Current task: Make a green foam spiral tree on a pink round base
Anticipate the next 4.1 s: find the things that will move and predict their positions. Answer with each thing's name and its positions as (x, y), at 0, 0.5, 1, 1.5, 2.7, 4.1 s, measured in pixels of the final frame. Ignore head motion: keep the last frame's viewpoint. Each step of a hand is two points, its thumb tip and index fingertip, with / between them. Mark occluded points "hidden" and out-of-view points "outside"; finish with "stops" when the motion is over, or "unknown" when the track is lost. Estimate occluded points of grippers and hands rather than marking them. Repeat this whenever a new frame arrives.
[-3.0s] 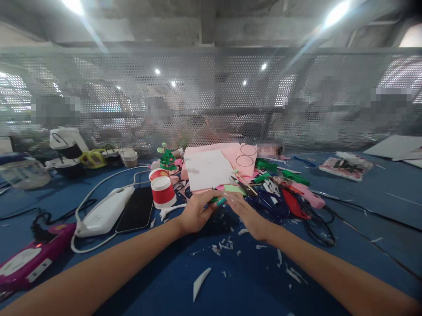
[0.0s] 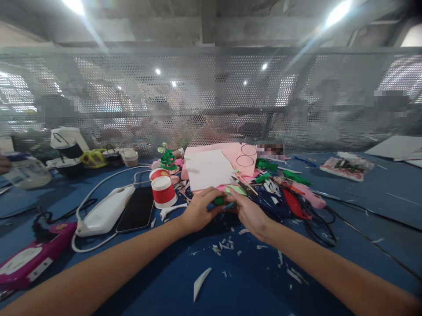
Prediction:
green foam spiral strip: (220, 201) (220, 201) (220, 202) (217, 199) (219, 198) (222, 192)
left hand: (224, 206)/(227, 196) (225, 207)/(227, 198) (224, 208)/(228, 198) (222, 202)/(225, 194) (224, 207)/(224, 185) (220, 200)/(223, 188)
right hand: (229, 187)/(219, 197) (230, 185)/(218, 190) (231, 186)/(223, 198) (232, 186)/(222, 198) (217, 202)/(220, 206) (228, 192)/(228, 194)

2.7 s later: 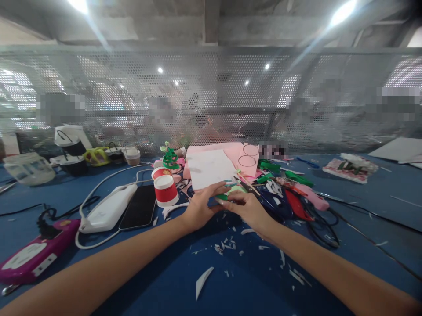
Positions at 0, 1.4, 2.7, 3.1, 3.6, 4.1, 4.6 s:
green foam spiral strip: (222, 197) (225, 192) (229, 182) (234, 182) (239, 185) (228, 185) (228, 189)
left hand: (227, 206)/(227, 184) (222, 199)/(225, 188) (217, 191)/(218, 184) (222, 200)/(229, 196) (226, 203)/(228, 195) (223, 198)/(221, 181) (220, 197)/(223, 185)
right hand: (220, 202)/(222, 206) (231, 192)/(231, 194) (247, 173)/(247, 178) (247, 173)/(247, 180) (249, 172)/(249, 176) (239, 181)/(235, 184) (242, 176)/(241, 184)

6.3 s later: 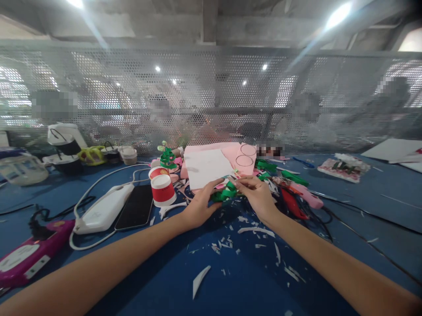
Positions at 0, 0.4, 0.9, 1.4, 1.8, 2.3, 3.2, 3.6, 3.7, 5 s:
left hand: (220, 204)/(224, 181) (217, 202)/(223, 177) (218, 198)/(224, 180) (224, 207)/(224, 182) (223, 203)/(224, 183) (223, 202)/(221, 179) (226, 207)/(224, 183) (226, 205)/(226, 188) (225, 200)/(226, 190) (225, 201)/(226, 194)
right hand: (234, 182)/(234, 184) (237, 179)/(237, 181) (233, 184)/(234, 186) (232, 185)/(232, 187) (231, 184)/(230, 187) (230, 185)/(230, 186) (227, 188)/(228, 192) (226, 190)/(226, 192) (226, 191)/(225, 193) (231, 185)/(232, 187)

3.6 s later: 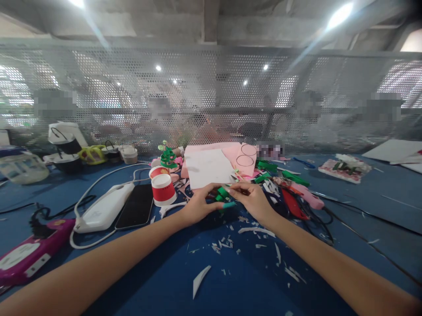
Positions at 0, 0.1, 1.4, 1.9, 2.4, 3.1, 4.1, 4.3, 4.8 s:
green foam spiral strip: (223, 196) (221, 198) (222, 199) (222, 202) (216, 202) (209, 197) (222, 189) (222, 189) (223, 198)
left hand: (226, 205)/(226, 188) (226, 200)/(227, 190) (226, 201)/(227, 193) (228, 205)/(227, 207) (219, 197)/(226, 204) (211, 189)/(212, 197) (223, 199)/(221, 187) (224, 201)/(221, 185) (228, 203)/(227, 189)
right hand: (227, 190)/(226, 192) (227, 191)/(225, 192) (231, 185)/(232, 187) (233, 184)/(233, 184) (233, 185)/(234, 185) (239, 196)/(227, 193) (233, 183)/(233, 183) (232, 184)/(232, 184) (230, 189)/(233, 186)

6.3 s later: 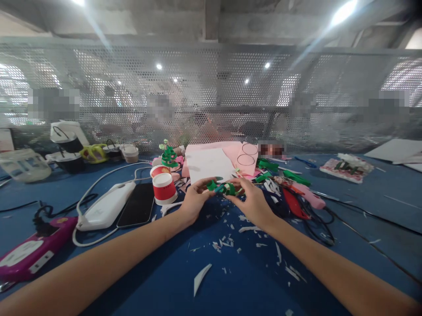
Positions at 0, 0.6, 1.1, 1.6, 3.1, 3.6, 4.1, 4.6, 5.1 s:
green foam spiral strip: (221, 188) (221, 188) (220, 194) (220, 194) (217, 198) (214, 200) (200, 183) (216, 188) (216, 186)
pink hot glue gun: (302, 190) (302, 190) (302, 190) (302, 190) hidden (269, 163) (257, 164) (258, 178) (251, 184)
left hand: (218, 193)/(216, 179) (217, 187)/(215, 179) (212, 197)/(211, 194) (217, 197)/(215, 191) (215, 201)/(220, 191) (211, 205)/(223, 196) (208, 213)/(221, 215) (211, 213)/(217, 219) (211, 210)/(214, 214)
right hand: (227, 195)/(228, 185) (228, 196)/(227, 186) (224, 202)/(224, 188) (243, 187)/(247, 182) unknown

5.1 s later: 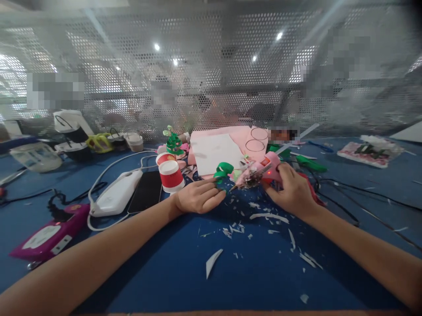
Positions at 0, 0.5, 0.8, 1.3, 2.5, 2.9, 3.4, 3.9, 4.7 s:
green foam spiral strip: (224, 172) (225, 174) (225, 174) (225, 174) (225, 175) (214, 168) (220, 169) (220, 170) (213, 167)
pink hot glue gun: (262, 169) (258, 170) (257, 170) (257, 171) (259, 168) (296, 152) (324, 173) stops
thin stem with pale green leaves: (252, 167) (252, 167) (252, 167) (252, 167) (252, 167) (252, 167) (252, 167) (250, 166) (236, 166)
left hand: (219, 197)/(222, 201) (220, 197)/(222, 203) (218, 197)/(222, 201) (218, 196)/(224, 198) (219, 196)/(223, 199) (216, 191)/(221, 195) (215, 192)/(219, 195) (214, 192)/(219, 191) (208, 182)/(216, 172)
right hand: (263, 180)/(269, 172) (263, 180)/(266, 174) (265, 179)/(265, 173) (264, 179)/(265, 174) (265, 178)/(269, 172) (297, 160)/(306, 155) (277, 159)/(282, 157) (258, 164)/(260, 167) (247, 169)/(244, 172)

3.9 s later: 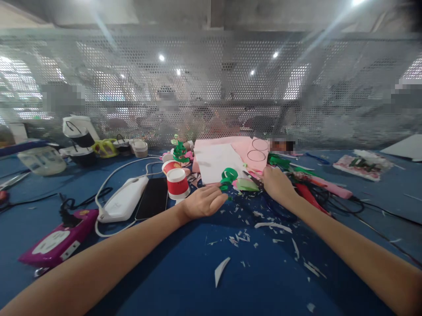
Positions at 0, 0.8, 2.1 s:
thin stem with pale green leaves: (255, 176) (242, 175) (236, 196)
left hand: (222, 200)/(227, 199) (216, 189)/(224, 181) (225, 199)/(231, 185)
right hand: (261, 174)/(264, 176) (253, 179)/(249, 181) (242, 200)/(239, 201)

